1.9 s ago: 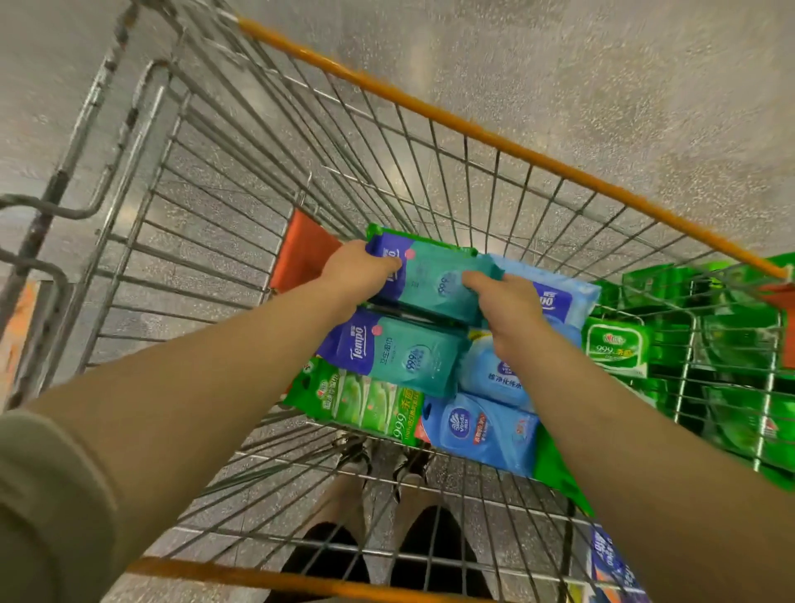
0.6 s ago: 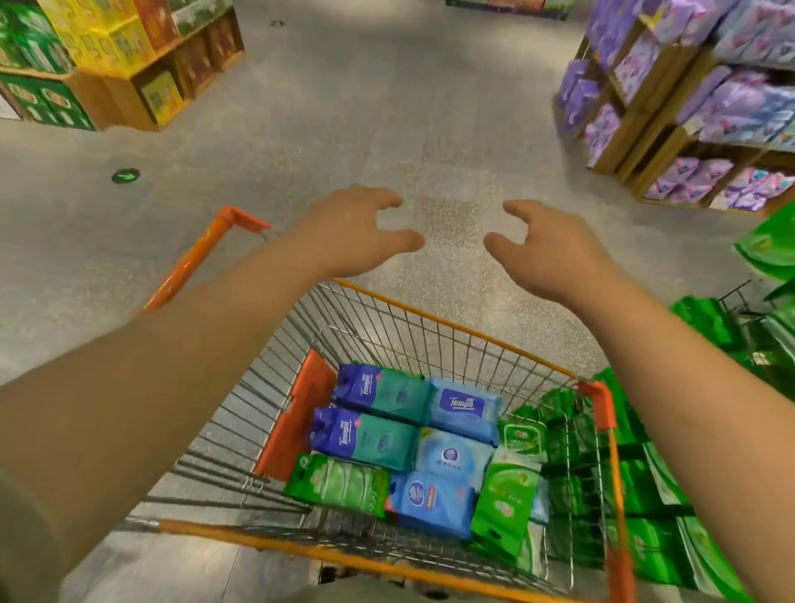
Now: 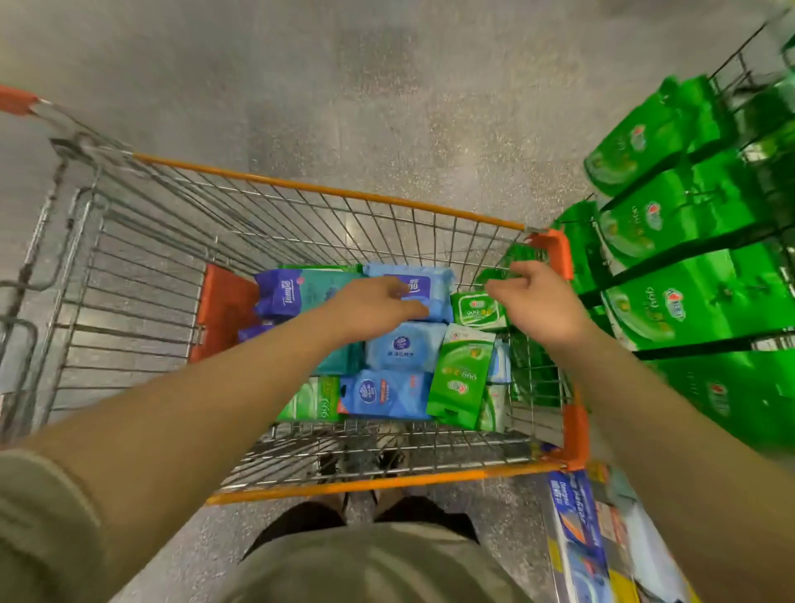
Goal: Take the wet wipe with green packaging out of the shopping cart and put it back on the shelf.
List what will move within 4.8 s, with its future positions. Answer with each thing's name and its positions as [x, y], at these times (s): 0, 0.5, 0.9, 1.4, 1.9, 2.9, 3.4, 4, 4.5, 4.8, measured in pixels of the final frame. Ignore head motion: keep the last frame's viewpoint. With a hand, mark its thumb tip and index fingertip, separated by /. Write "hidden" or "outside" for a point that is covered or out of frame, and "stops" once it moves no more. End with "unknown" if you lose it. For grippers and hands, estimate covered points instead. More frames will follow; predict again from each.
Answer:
green wet wipe pack: [461, 375] [461, 375] [461, 373] [463, 372] [491, 306] [351, 164] [368, 239] outside hidden hidden
left hand: [426, 306]/[408, 294] [458, 329]/[451, 343] [462, 345]/[459, 360] [461, 337]/[467, 355] [432, 275]/[442, 288] [294, 151]/[358, 147] [322, 205]/[394, 169] unknown
right hand: [487, 280]/[507, 265] [466, 345]/[486, 364] [451, 363]/[462, 370] [446, 356]/[460, 365] [509, 290]/[482, 292] [423, 188]/[422, 170] [400, 159]/[381, 211] unknown

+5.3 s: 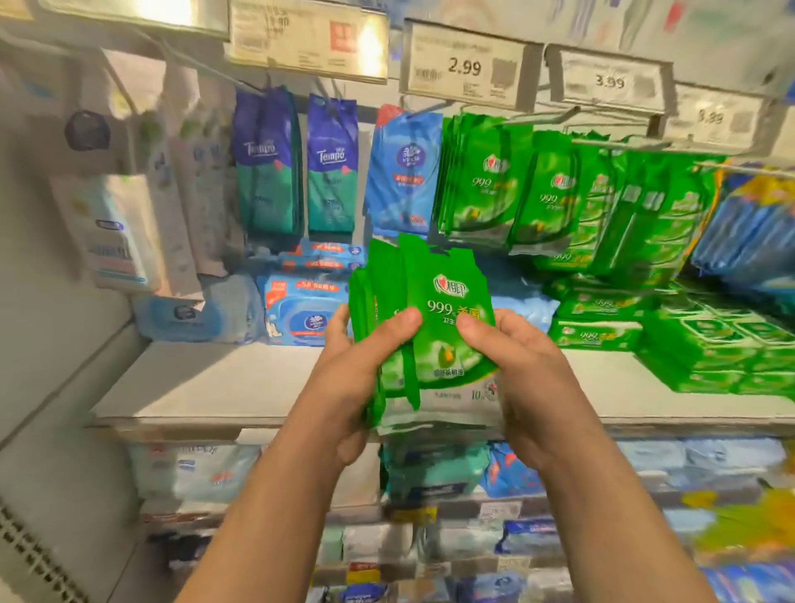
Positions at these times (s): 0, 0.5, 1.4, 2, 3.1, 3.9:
green wet wipe pack: [452, 333] [518, 208] [511, 194] [501, 181] hidden hidden
green wet wipe pack: hidden [404, 276] [418, 285] [425, 293] [524, 200] [513, 187]
left hand: [424, 319]/[393, 302] [402, 283]/[402, 256] [418, 281]/[412, 258] [425, 293]/[417, 265] [427, 267]/[420, 250] [408, 271]/[402, 258]
right hand: [457, 322]/[450, 318] [538, 204]/[541, 202] [523, 181]/[526, 209] [500, 250]/[502, 272] [553, 199]/[560, 206] [530, 195]/[527, 221]

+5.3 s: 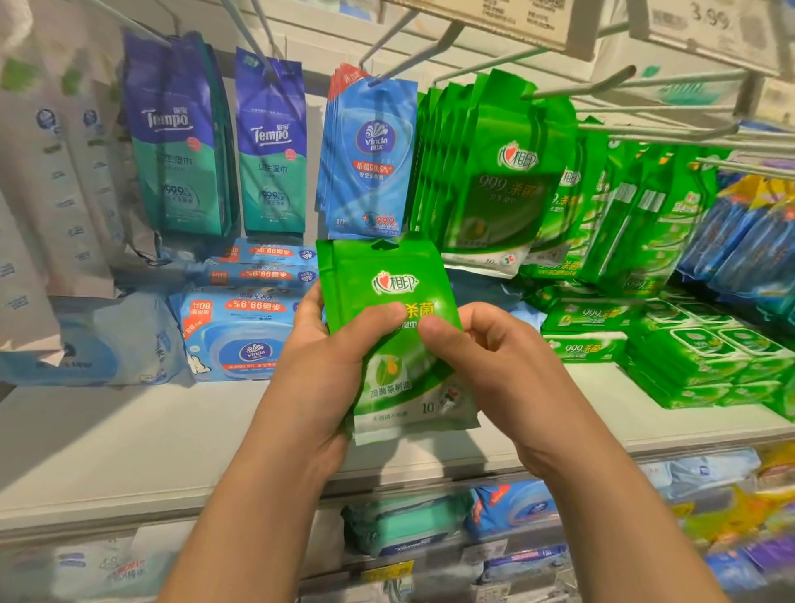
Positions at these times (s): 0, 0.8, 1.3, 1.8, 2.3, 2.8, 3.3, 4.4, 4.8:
green wet wipe pack: [400, 339] [556, 222] [566, 203] [519, 188] [519, 181] [519, 181] [519, 181] hidden hidden
green wet wipe pack: hidden [392, 320] [407, 320] [387, 305] [365, 315] [401, 315] [519, 315] [584, 218] [673, 190]
green wet wipe pack: hidden hidden hidden hidden hidden hidden [390, 308] [408, 273] [396, 279]
left hand: [407, 313]/[377, 271] [387, 287]/[382, 256] [393, 289]/[398, 268] [374, 280]/[376, 254] [357, 298]/[362, 261] [399, 298]/[370, 243] [456, 293]/[415, 252] [412, 267]/[399, 216] [397, 275]/[387, 222]
right hand: [412, 318]/[431, 344] [584, 241]/[585, 257] [598, 200]/[584, 233] [537, 197]/[556, 249] [515, 263]/[497, 287] [454, 292]/[464, 351] [508, 304]/[490, 320] [577, 215]/[572, 227] [643, 203]/[642, 218]

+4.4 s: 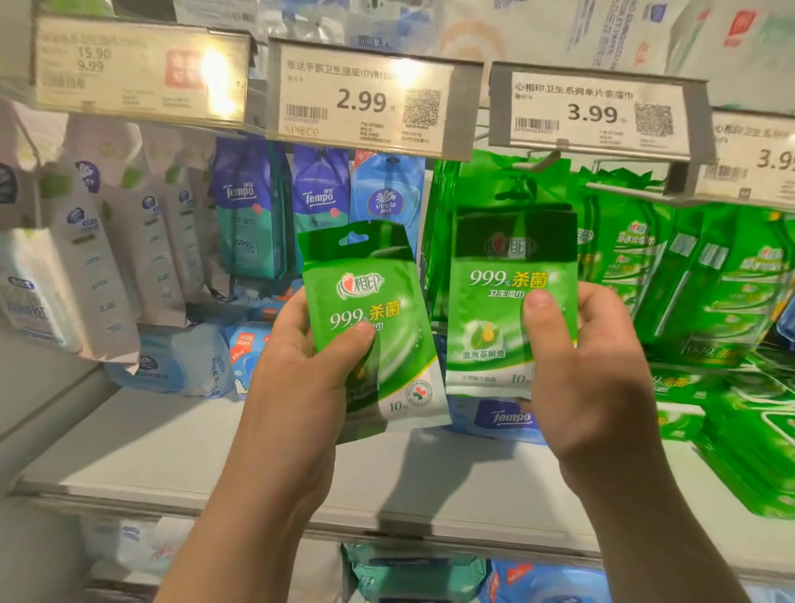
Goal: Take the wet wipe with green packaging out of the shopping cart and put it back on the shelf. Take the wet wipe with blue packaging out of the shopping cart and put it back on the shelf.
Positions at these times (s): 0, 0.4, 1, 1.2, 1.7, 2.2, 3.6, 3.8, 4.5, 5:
green wet wipe pack: [512, 292] [552, 278] [508, 269] [498, 263] [510, 250] [510, 250] hidden hidden hidden hidden
green wet wipe pack: [373, 329] [359, 334] [360, 339] [357, 338] [374, 341] [432, 363] [499, 270] [493, 259] [493, 259] hidden
left hand: [369, 325]/[363, 279] [354, 332]/[350, 285] [354, 338]/[347, 290] [350, 338]/[340, 289] [369, 347]/[359, 288] [446, 381]/[432, 303] [468, 317]/[449, 253] [460, 361]/[450, 320] outside/[196, 553] unknown
right hand: [534, 284]/[533, 295] [571, 281]/[573, 295] [534, 263]/[536, 296] [518, 262]/[539, 308] [518, 331]/[522, 345] [494, 400]/[469, 423] [537, 310]/[538, 336] [545, 356]/[537, 380] outside/[404, 541] unknown

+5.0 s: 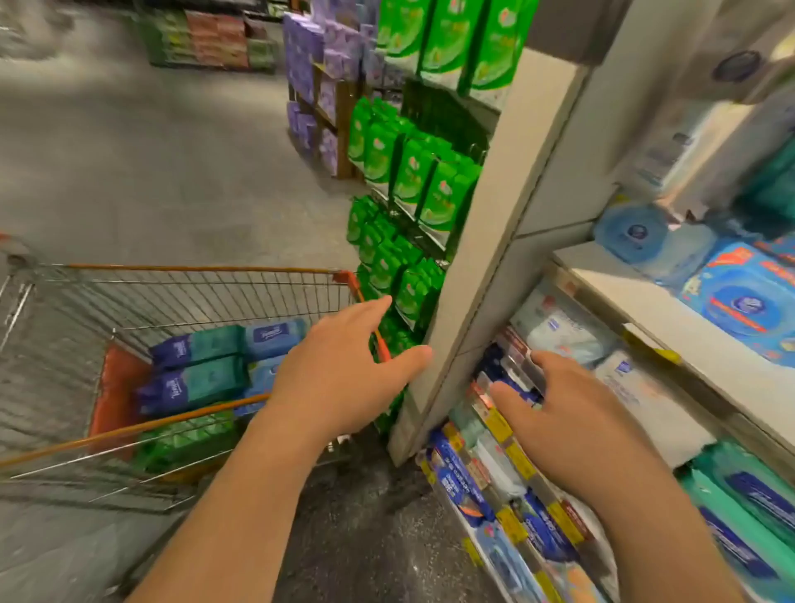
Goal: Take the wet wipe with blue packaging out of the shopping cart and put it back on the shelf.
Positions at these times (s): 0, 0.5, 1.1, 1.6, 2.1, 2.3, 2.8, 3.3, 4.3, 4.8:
blue and teal Tempo wipe pack: [199, 347] [199, 347] [199, 347] [199, 347] [199, 347] [199, 347] [192, 346] [196, 351] [134, 265] [113, 187]
left hand: [433, 340]/[393, 282] [117, 332]/[103, 305] [93, 287]/[75, 282] [140, 290]/[122, 292] [187, 354]/[194, 369] [186, 355]/[198, 368] [175, 331]/[192, 331] [175, 334]/[200, 329] [117, 242]/[148, 253] [88, 150]/[131, 170]
right hand: [493, 377]/[525, 352] [208, 353]/[261, 320] [169, 290]/[196, 282] [200, 275]/[218, 274] [212, 318]/[222, 317] [209, 319]/[216, 313] [192, 345]/[202, 339] [192, 353]/[201, 350] [121, 263]/[137, 266] [80, 161]/[105, 184]

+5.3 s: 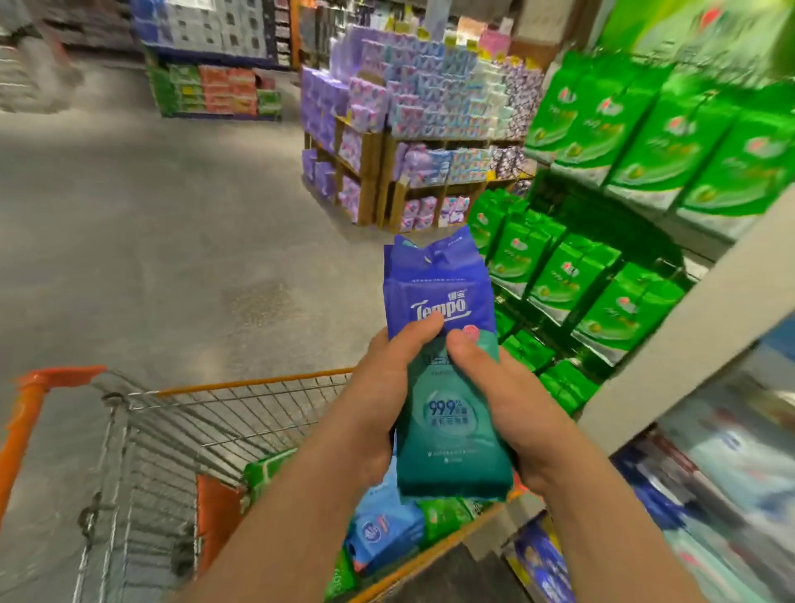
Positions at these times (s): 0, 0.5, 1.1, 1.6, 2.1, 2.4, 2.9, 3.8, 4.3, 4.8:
blue and teal Tempo wipe pack: [447, 367] outside outside outside outside outside outside outside outside outside
left hand: [449, 323]/[462, 331] outside/[784, 429] outside outside outside outside outside outside outside outside
right hand: [440, 336]/[427, 340] outside/[756, 443] outside outside outside outside outside outside outside outside

